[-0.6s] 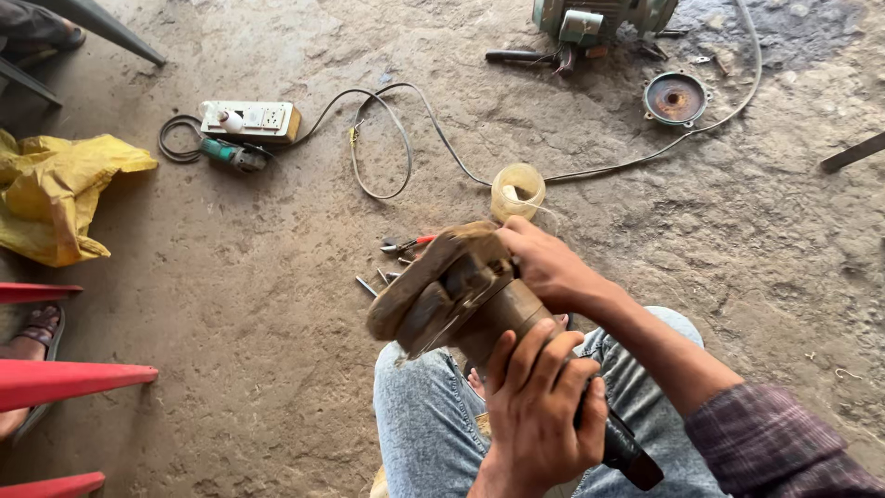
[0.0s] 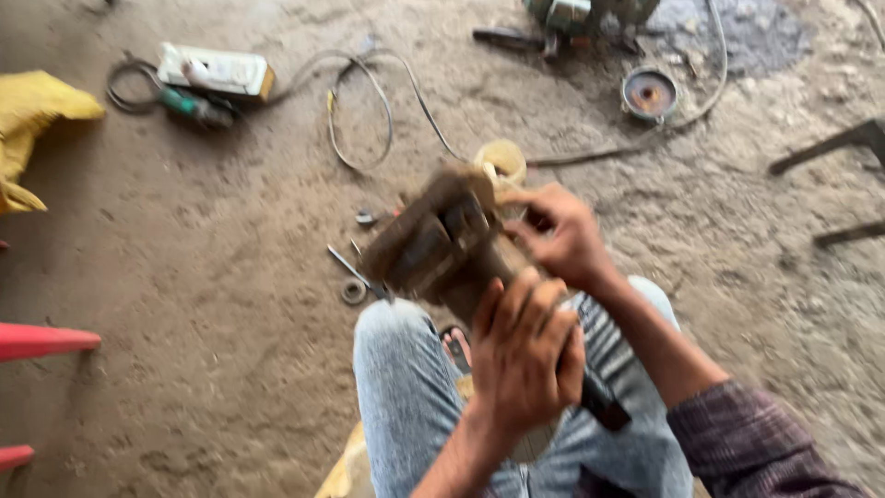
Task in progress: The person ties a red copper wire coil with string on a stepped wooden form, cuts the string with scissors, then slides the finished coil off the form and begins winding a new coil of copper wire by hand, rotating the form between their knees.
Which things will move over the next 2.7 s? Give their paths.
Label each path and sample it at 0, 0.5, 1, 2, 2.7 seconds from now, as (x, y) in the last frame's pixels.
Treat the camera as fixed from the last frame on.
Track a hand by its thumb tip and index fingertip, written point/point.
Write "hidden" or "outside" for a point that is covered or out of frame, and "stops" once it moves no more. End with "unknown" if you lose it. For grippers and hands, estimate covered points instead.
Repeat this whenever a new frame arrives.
stepped wooden winding form: (467, 266) (413, 211) (446, 227) (458, 234) (458, 233)
short thin copper wire piece: hidden (662, 222) (652, 213) (630, 194) (618, 228)
left hand: (577, 328)/(570, 310) (528, 245)/(510, 216) (572, 265)/(535, 222) (577, 280)/(542, 231) (586, 197)/(571, 217)
right hand: (518, 225)/(512, 198) (693, 236)/(680, 218) (599, 285)/(595, 235) (658, 225)/(637, 204) (615, 290)/(610, 277)

